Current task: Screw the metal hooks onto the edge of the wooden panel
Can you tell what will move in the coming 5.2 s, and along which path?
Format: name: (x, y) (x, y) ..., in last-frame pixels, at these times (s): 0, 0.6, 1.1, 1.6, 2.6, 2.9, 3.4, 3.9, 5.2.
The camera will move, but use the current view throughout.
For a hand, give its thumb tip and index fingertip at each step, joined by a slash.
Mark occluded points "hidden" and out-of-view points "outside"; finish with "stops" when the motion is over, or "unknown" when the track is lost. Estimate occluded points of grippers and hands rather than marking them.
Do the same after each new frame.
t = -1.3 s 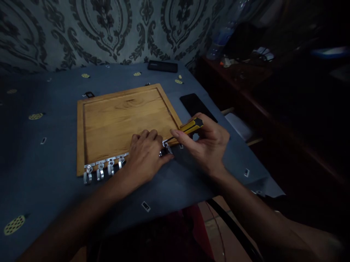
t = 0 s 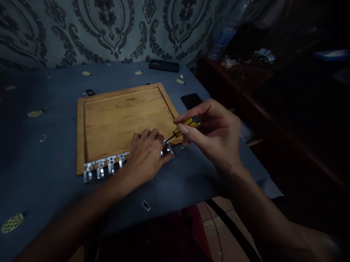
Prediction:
yellow and black screwdriver: (185, 127) (183, 127) (182, 124) (184, 125) (194, 110) (194, 118) (188, 122) (183, 124) (204, 126)
right hand: (172, 127)/(188, 123) (171, 132)/(176, 125) (167, 129)/(184, 125) (168, 129)/(180, 122) (187, 107)/(189, 105) (188, 113)/(191, 114) (181, 120)/(185, 121) (170, 125)/(182, 127) (198, 121)/(204, 125)

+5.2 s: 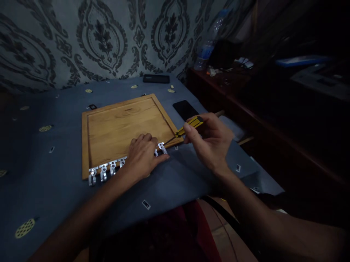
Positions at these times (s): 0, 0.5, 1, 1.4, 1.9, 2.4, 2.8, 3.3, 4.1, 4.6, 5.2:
yellow and black screwdriver: (188, 127) (180, 128) (173, 133) (171, 128) (172, 127) (170, 129) (169, 128) (170, 127) (171, 129) (170, 128) (181, 117)
right hand: (182, 124)/(188, 126) (174, 128)/(178, 127) (166, 137)/(168, 133) (160, 129)/(173, 132) (166, 131)/(163, 116) (158, 135)/(168, 130) (155, 133)/(172, 132) (155, 127)/(178, 130) (163, 135)/(163, 130) (158, 135)/(167, 135) (165, 120)/(171, 122)

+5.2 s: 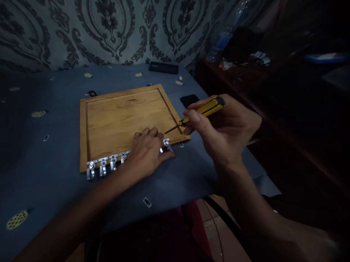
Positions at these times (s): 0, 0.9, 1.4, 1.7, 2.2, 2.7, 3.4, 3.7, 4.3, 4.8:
yellow and black screwdriver: (200, 113) (194, 124) (188, 125) (185, 127) (184, 125) (185, 124) (186, 125) (184, 125) (183, 126) (184, 128)
right hand: (180, 115)/(185, 118) (180, 124)/(187, 126) (174, 127)/(181, 127) (171, 130)/(180, 133) (166, 125)/(187, 133) (167, 124)/(187, 132) (174, 134)/(175, 130) (172, 133)/(177, 134) (168, 132)/(178, 135) (174, 133)/(170, 119)

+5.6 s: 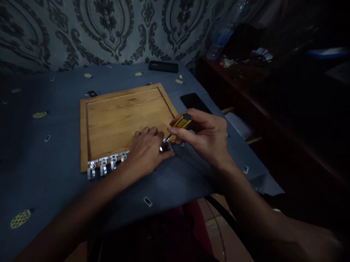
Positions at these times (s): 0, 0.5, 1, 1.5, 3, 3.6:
yellow and black screwdriver: (179, 124) (180, 125) (213, 113) (190, 122) (179, 122) (183, 121)
right hand: (164, 130)/(174, 129) (163, 130)/(178, 131) (187, 112)/(195, 117) (173, 123)/(183, 125) (167, 126)/(177, 129) (170, 124)/(180, 131)

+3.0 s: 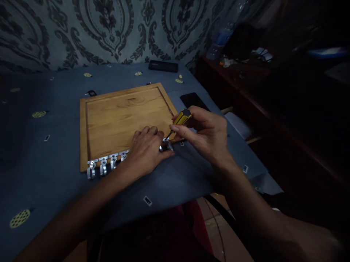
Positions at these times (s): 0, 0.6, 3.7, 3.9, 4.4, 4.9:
yellow and black screwdriver: (179, 122) (183, 121) (62, 112) (61, 113) (61, 115) (59, 119)
left hand: (172, 151)/(163, 141) (172, 151)/(162, 141) (63, 121)/(57, 115) (63, 125)/(56, 120) (57, 124)/(58, 124) (50, 129)/(53, 133)
right hand: (167, 126)/(177, 128) (170, 124)/(180, 130) outside (109, 218)/(117, 221) (95, 203)/(100, 204) (93, 208)/(102, 213)

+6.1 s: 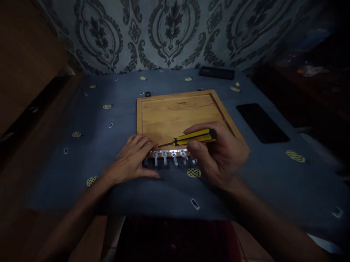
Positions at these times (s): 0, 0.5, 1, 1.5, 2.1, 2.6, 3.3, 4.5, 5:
yellow and black screwdriver: (190, 138) (181, 139) (178, 141) (179, 140) (179, 143) (176, 145) (161, 138) (179, 134) (181, 133)
left hand: (163, 178)/(158, 148) (162, 171)/(155, 154) (162, 170)/(154, 154) (162, 170)/(155, 154) (162, 170)/(155, 154) (161, 169)/(156, 154) (162, 170)/(158, 152) (163, 170)/(157, 151) (170, 168)/(161, 152)
right hand: (186, 136)/(182, 133) (176, 140)/(176, 137) (173, 141)/(174, 140) (174, 140)/(175, 139) (175, 144)/(174, 141) (170, 147)/(169, 142) (150, 141)/(160, 143) (168, 133)/(178, 139) (170, 132)/(180, 139)

